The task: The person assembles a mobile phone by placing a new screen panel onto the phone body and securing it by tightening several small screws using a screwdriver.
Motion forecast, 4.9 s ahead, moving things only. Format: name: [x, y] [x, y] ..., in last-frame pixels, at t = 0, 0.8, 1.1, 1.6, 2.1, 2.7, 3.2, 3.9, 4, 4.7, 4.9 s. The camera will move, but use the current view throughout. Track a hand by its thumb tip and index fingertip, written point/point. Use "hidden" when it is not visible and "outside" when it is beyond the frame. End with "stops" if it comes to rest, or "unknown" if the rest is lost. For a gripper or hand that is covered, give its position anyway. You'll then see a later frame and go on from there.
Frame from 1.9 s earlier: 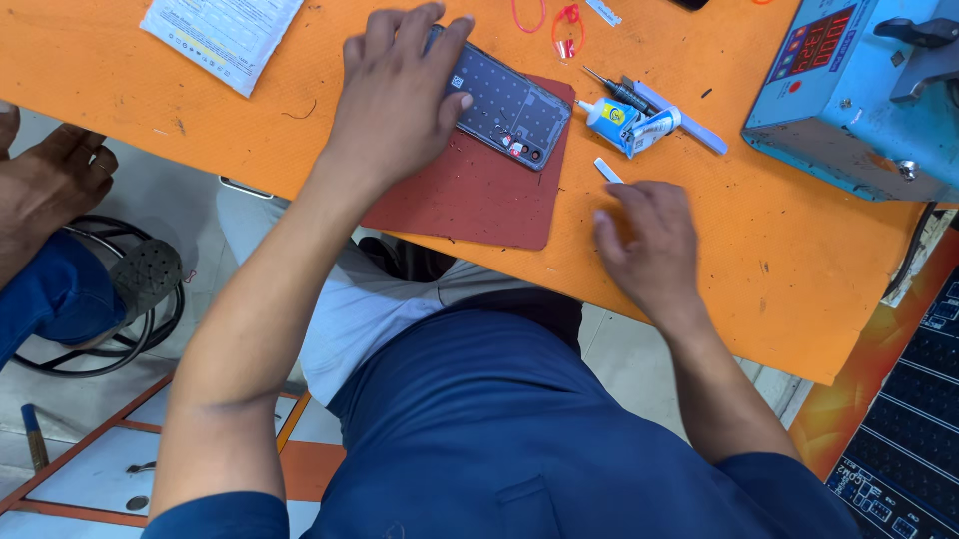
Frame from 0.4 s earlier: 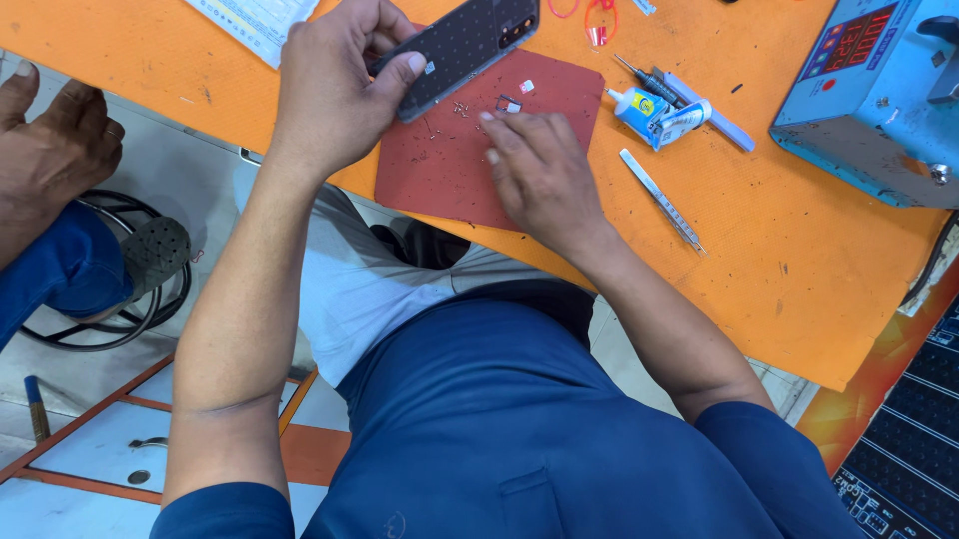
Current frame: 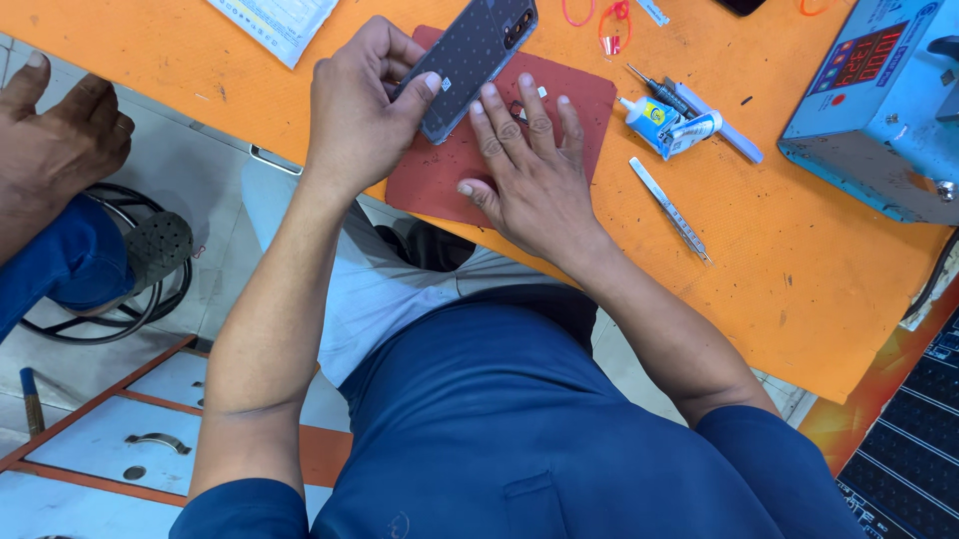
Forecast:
grey dotted phone back panel: [468, 60] [426, 48] [397, 54] [409, 59] [461, 81] [486, 100] [456, 99] [452, 64] [445, 66] [445, 49] [446, 58]
blue and yellow electric screwdriver: hidden hidden hidden hidden hidden outside outside [705, 142] [672, 156] [581, 197] [573, 192]
left hand: [434, 74]/[418, 64] [382, 66]/[365, 57] [359, 90]/[343, 84] [377, 113]/[364, 105] [411, 131]/[403, 116] [438, 94]/[519, 96] [400, 73]/[504, 98] [376, 49]/[495, 39] [373, 48]/[495, 36] [379, 30]/[501, 16] [374, 32]/[494, 22]
right hand: [461, 187]/[479, 109] [439, 240]/[439, 149] [465, 195]/[477, 102] [499, 224]/[501, 177] [552, 97]/[601, 16] outside outside [779, 150]/[744, 135] [736, 166]/[683, 133] [603, 228]/[568, 156] [587, 229]/[568, 154]

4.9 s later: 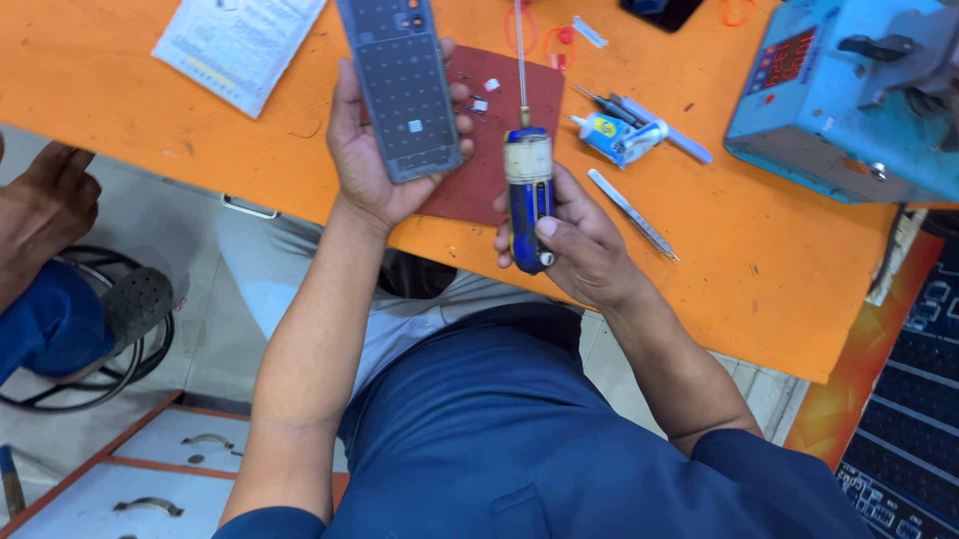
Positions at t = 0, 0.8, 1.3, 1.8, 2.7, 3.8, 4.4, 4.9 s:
grey dotted phone back panel: [402, 82] [399, 96] [402, 102] [394, 107] [392, 107] [377, 115] [369, 114] [363, 114]
blue and yellow electric screwdriver: [529, 192] [516, 190] [529, 220] [523, 266] [513, 267] [512, 258] [502, 265] [498, 265]
left hand: [334, 64]/[442, 49] [334, 75]/[439, 57] [329, 72]/[438, 56] [325, 82]/[432, 65] [327, 83]/[420, 76] [298, 98]/[404, 52] [292, 102]/[402, 86] [289, 107]/[383, 84]
right hand: [545, 224]/[522, 160] [530, 218]/[510, 154] [545, 236]/[522, 196] [530, 284]/[520, 225] [519, 281]/[503, 228] [517, 272]/[516, 221] [509, 282]/[503, 226] [504, 283]/[498, 228]

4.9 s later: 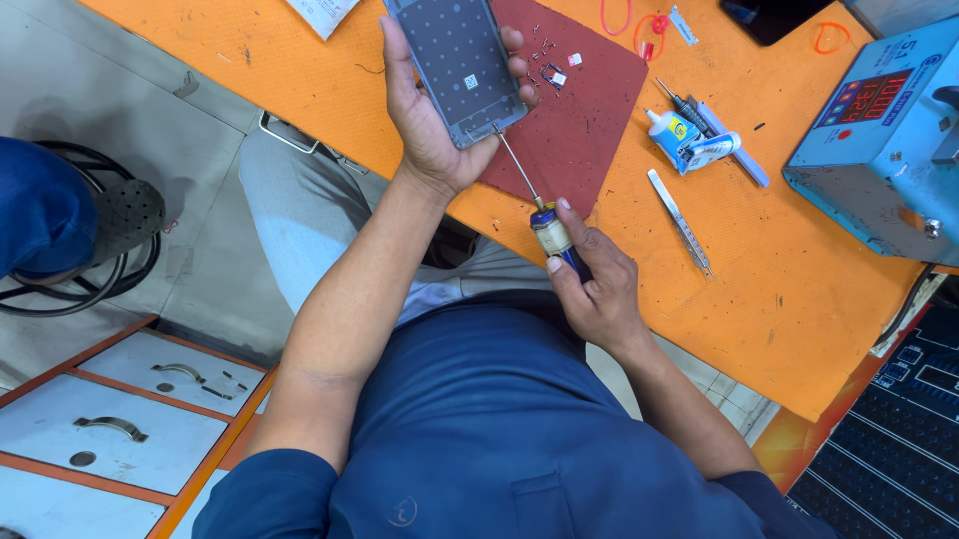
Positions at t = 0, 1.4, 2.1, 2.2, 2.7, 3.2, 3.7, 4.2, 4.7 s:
grey dotted phone back panel: [457, 54] [452, 63] [464, 58] [461, 61] [541, 114] [508, 235] [482, 133] [495, 125] [490, 132]
blue and yellow electric screwdriver: [557, 243] [538, 292] [535, 286] [537, 276] [647, 173] [599, 199] [629, 217] [645, 217] [644, 223]
left hand: [380, 30]/[487, 24] [375, 37]/[484, 20] [378, 30]/[492, 30] [380, 29]/[497, 26] [583, 182]/[597, 89] [537, 178]/[581, 225] [509, 51]/[574, 97] [526, 43]/[588, 101] [527, 51]/[583, 110]
right hand: [555, 262]/[563, 205] [542, 312]/[540, 260] [536, 304]/[533, 252] [539, 297]/[542, 240] [659, 199]/[685, 107] [606, 220]/[605, 151] [628, 238]/[638, 186] [640, 236]/[650, 178] [643, 242]/[644, 185]

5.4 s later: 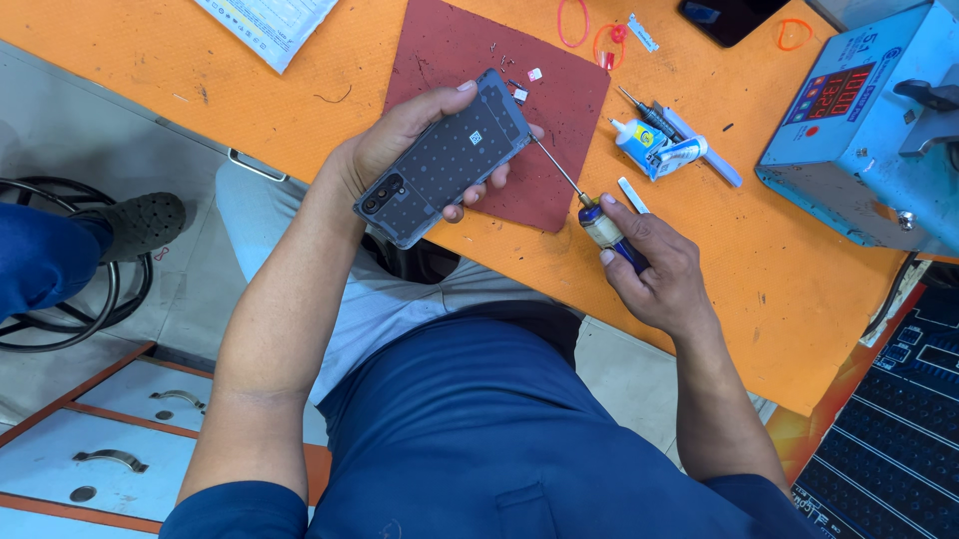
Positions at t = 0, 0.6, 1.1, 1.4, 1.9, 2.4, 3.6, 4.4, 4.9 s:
blue and yellow electric screwdriver: [608, 237] [599, 241] [561, 273] [601, 239] [602, 238] [597, 240] [579, 252] [574, 258] [569, 266]
left hand: [468, 81]/[532, 131] [467, 83]/[534, 132] [474, 81]/[536, 130] [465, 77]/[529, 123] [469, 83]/[532, 119] [467, 84]/[526, 118] [459, 75]/[527, 106] stops
right hand: [608, 254]/[607, 198] [598, 256]/[597, 202] [564, 290]/[549, 241] [601, 254]/[600, 200] [600, 256]/[599, 199] [597, 256]/[594, 202] [582, 269]/[573, 216] [576, 275]/[569, 223] [569, 281]/[560, 232]

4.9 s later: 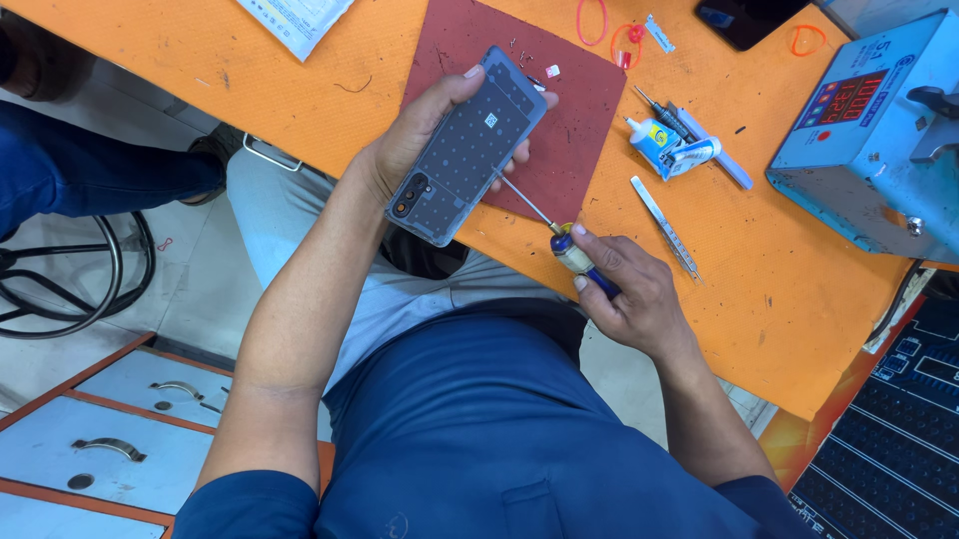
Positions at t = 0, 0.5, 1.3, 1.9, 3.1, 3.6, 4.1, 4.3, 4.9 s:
grey dotted phone back panel: [466, 147] [470, 145] [472, 145] [470, 145] [462, 130] [532, 156] stops
blue and yellow electric screwdriver: [581, 264] [584, 255] [583, 254] [585, 259] [562, 275] [614, 259] [509, 303] [491, 355] [499, 316]
left hand: [476, 68]/[544, 101] [475, 71]/[540, 89] [473, 69]/[535, 90] [472, 66]/[536, 90] [457, 43]/[521, 87] [483, 61]/outside [533, 307]/[529, 282] [520, 375]/[516, 333] [523, 320]/[516, 279]
right hand: [581, 279]/[574, 228] [585, 273]/[579, 220] [583, 270]/[573, 218] [587, 277]/[578, 226] [565, 290]/[554, 241] [610, 277]/[617, 218] [584, 283]/[578, 241] [568, 317]/[593, 313] [606, 339]/[603, 307]

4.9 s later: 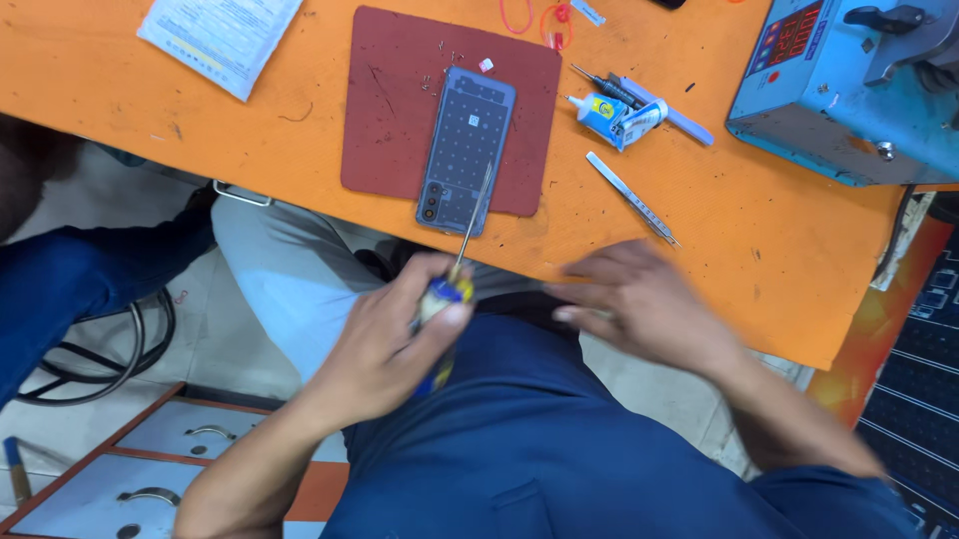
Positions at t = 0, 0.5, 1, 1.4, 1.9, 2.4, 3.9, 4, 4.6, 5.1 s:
grey dotted phone back panel: [466, 151] [467, 142] [481, 124] [437, 108] [405, 96] [406, 106] [383, 88] [377, 87] [344, 79] [350, 77]
blue and yellow electric screwdriver: [441, 314] [593, 250] [591, 248] [582, 235] [547, 222] [539, 232] [527, 265] [524, 265] [506, 255] [502, 256]
left hand: [461, 315]/[456, 276] [494, 186]/[437, 97] [486, 178]/[434, 111] [428, 133]/[438, 84] [348, 52]/[456, 60] [333, 50]/[451, 61] [303, 50]/[434, 44] [297, 52]/[430, 46] [252, 66]/[374, 11] [255, 62]/[372, 9]
right hand: [568, 323]/[561, 292] [576, 268]/[585, 225] [579, 265]/[581, 211] [575, 254]/[578, 194] [546, 239]/[532, 181] [542, 246]/[513, 193] [529, 281]/[512, 230] [525, 281]/[510, 228] [506, 270]/[497, 215] [504, 271]/[497, 220]

